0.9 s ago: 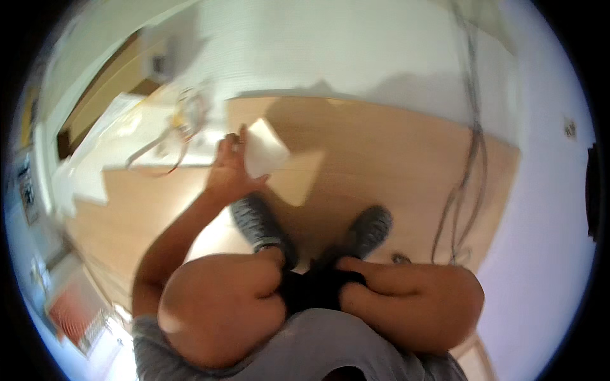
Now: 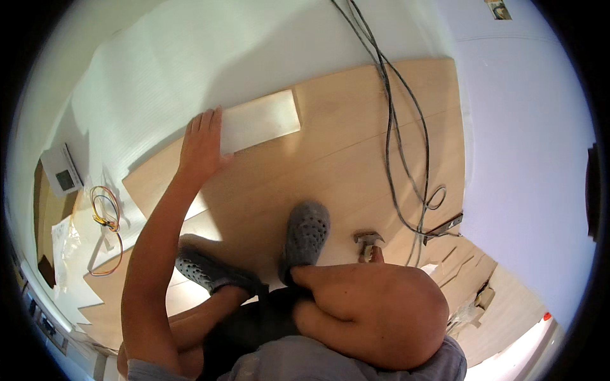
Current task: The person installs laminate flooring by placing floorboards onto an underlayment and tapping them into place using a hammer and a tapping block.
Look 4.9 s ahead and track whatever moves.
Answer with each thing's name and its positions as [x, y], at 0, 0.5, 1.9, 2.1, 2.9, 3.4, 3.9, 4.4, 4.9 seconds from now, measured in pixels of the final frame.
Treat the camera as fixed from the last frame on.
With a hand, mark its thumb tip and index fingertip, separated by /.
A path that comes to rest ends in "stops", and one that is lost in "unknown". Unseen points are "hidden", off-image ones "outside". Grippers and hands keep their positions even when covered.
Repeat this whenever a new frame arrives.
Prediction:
white rectangular tapping block: [252, 123] [304, 61] [312, 58] [311, 59] [311, 57] [307, 58] [265, 130] [258, 142] [258, 142]
claw hammer with yellow handle: [368, 248] [370, 244] hidden [312, 33] [361, 115] [346, 147] [349, 148] [362, 152] [362, 150]
left hand: [229, 150]/[221, 103] [278, 87]/[271, 49] [297, 78]/[285, 42] [296, 78]/[284, 43] [285, 77]/[278, 44] [286, 78]/[295, 39] [243, 157]/[245, 120] [208, 166]/[183, 151] [234, 211]/[218, 190]
right hand: [349, 323]/[349, 321] [354, 324]/[356, 321] [334, 210]/[338, 195] [320, 284]/[326, 265] [360, 128]/[369, 130] [345, 158]/[354, 157] [348, 161]/[356, 159] [358, 166]/[370, 153] [351, 209]/[355, 195]

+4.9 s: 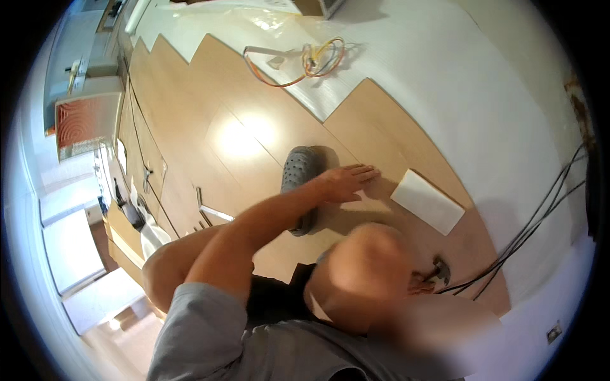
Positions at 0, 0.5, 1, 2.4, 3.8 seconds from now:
white rectangular tapping block: [428, 202] [428, 202] [428, 177] [419, 107] [383, 149]
claw hammer with yellow handle: [432, 274] [435, 274] [437, 276] [471, 99] hidden
metal try square: [212, 211] [212, 211] [212, 211] hidden [199, 217]
left hand: [361, 196]/[374, 176] [330, 177]/[338, 158] [429, 184]/[447, 174] [398, 99]/[414, 68] [219, 231]/[219, 231]
right hand: [384, 285]/[394, 282] [377, 274]/[386, 271] [392, 293]/[399, 290] [475, 112]/[474, 96] [337, 168]/[348, 161]

